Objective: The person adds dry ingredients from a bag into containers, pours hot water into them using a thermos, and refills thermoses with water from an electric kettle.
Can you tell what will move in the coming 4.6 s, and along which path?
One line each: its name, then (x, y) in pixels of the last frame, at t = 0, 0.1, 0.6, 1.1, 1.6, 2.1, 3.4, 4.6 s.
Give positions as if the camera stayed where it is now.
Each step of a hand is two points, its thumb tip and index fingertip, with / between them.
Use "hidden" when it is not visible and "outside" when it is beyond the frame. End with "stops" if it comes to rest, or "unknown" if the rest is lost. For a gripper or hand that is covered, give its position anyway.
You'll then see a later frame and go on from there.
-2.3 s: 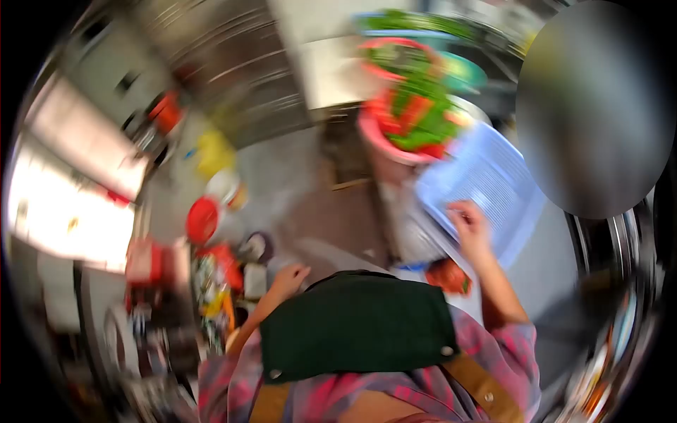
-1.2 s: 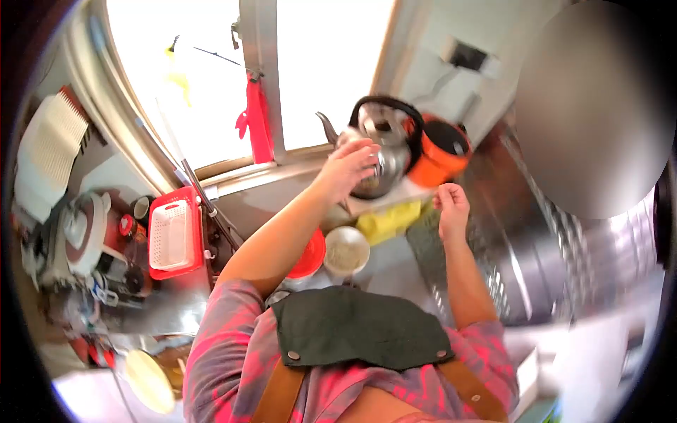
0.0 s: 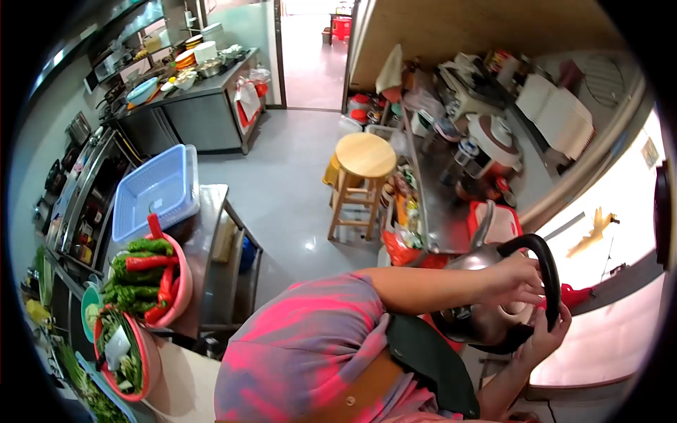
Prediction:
stainless steel electric kettle with black handle: (487, 307) (453, 276) (309, 127) (279, 76) (299, 46) (320, 28) (381, 19) (405, 27)
left hand: (537, 288)/(555, 270) (495, 243)/(517, 225) (290, 77)/(305, 67) (270, 41)/(276, 39) (293, 22)/(299, 21) (317, 10)/(322, 10) (382, 6)/(384, 5) (405, 14)/(409, 15)
right hand: (544, 308)/(557, 303) (514, 265)/(531, 261) (327, 89)/(337, 73) (287, 51)/(291, 50) (305, 29)/(307, 29) (326, 16)/(328, 16) (384, 11)/(384, 11) (409, 18)/(411, 19)

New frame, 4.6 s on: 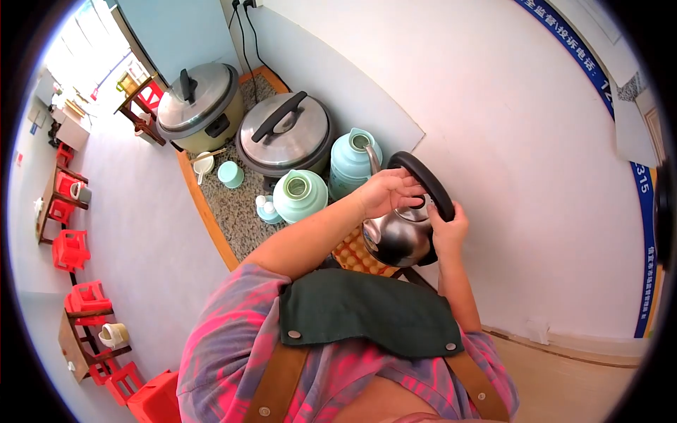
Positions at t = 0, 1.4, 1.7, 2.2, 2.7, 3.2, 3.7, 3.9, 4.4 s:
left hand: (408, 186)/(424, 172) (358, 198)/(374, 213) (360, 198)/(377, 216) stops
right hand: (431, 204)/(441, 206) (428, 197)/(441, 202) (428, 189)/(445, 183) (423, 182)/(440, 173) (423, 177)/(431, 153) (420, 171)/(426, 145) (422, 168)/(426, 145) stops

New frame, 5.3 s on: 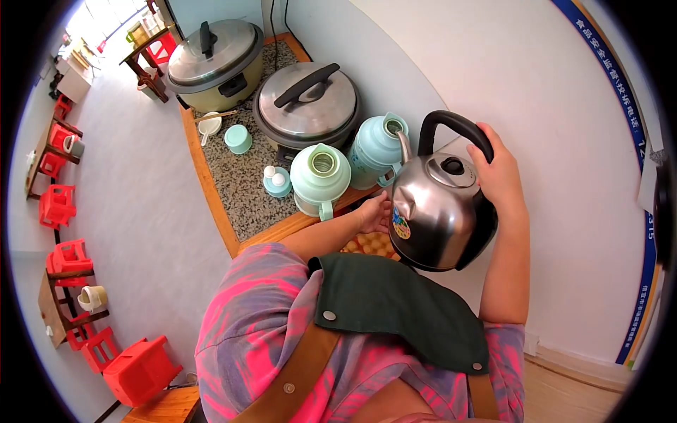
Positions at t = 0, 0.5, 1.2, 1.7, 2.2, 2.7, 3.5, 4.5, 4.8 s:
left hand: (386, 191)/(402, 208) (389, 196)/(404, 213) (389, 196)/(405, 213) (389, 198)/(403, 214) (392, 204)/(406, 216) (392, 204)/(407, 215) (392, 202)/(406, 217) (392, 205)/(408, 215) (393, 207)/(407, 217)
right hand: (474, 148)/(479, 131) (470, 139)/(476, 123) (469, 136)/(475, 118) (468, 135)/(474, 117) (464, 130)/(470, 112) (463, 126)/(468, 109) (458, 122)/(464, 105) (456, 118)/(459, 100) (456, 118)/(458, 100)

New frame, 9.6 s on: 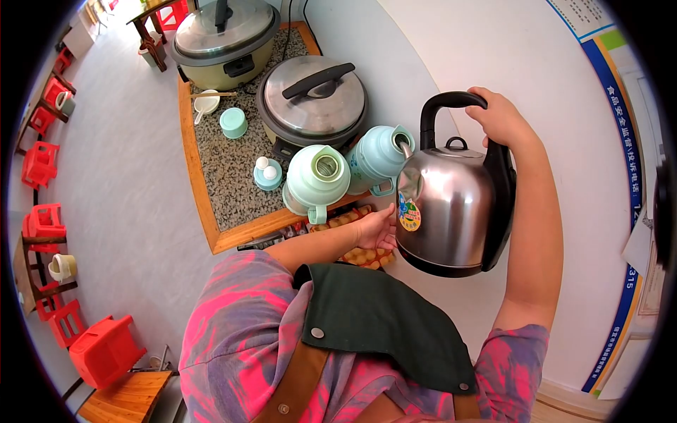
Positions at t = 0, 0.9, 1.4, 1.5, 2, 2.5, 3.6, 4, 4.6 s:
stainless steel electric kettle with black handle: (454, 206) (451, 205) (450, 202) (449, 203) (449, 201) (439, 209) (405, 221) (402, 215) (404, 222)
left hand: (392, 202)/(409, 228) (391, 200)/(405, 223) (387, 188)/(403, 212) (386, 189)/(401, 211) (385, 185)/(398, 209) (379, 178)/(386, 197) (342, 208)/(367, 235) (337, 224)/(344, 245) (175, 281)/(178, 287)
right hand: (474, 111)/(473, 99) (477, 111)/(478, 99) (487, 120)/(489, 110) (488, 124)/(490, 113) (493, 145)/(498, 130) (499, 197)/(508, 191) (429, 140)/(440, 131) (430, 122)/(422, 104) (425, 112)/(411, 94)

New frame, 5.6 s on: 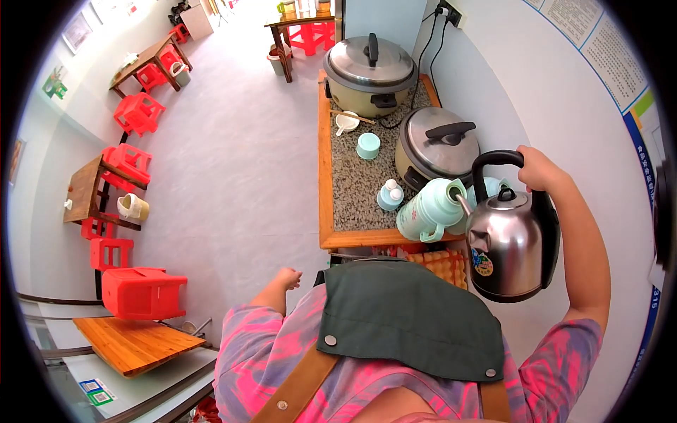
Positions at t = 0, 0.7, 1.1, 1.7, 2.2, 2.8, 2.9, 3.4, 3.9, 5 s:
stainless steel electric kettle with black handle: (510, 243) (510, 244) (511, 243) (510, 242) (511, 239) (513, 235) (513, 235) (514, 231) (514, 228) (514, 224)
right hand: (528, 171)/(521, 165) (528, 169)/(519, 162) (525, 167)/(519, 161) (523, 166)/(519, 158) (522, 162)/(516, 154) (517, 158)/(510, 150) (516, 157)/(509, 149) (513, 155)/(505, 147) (510, 153)/(501, 144) (504, 149)/(495, 138)

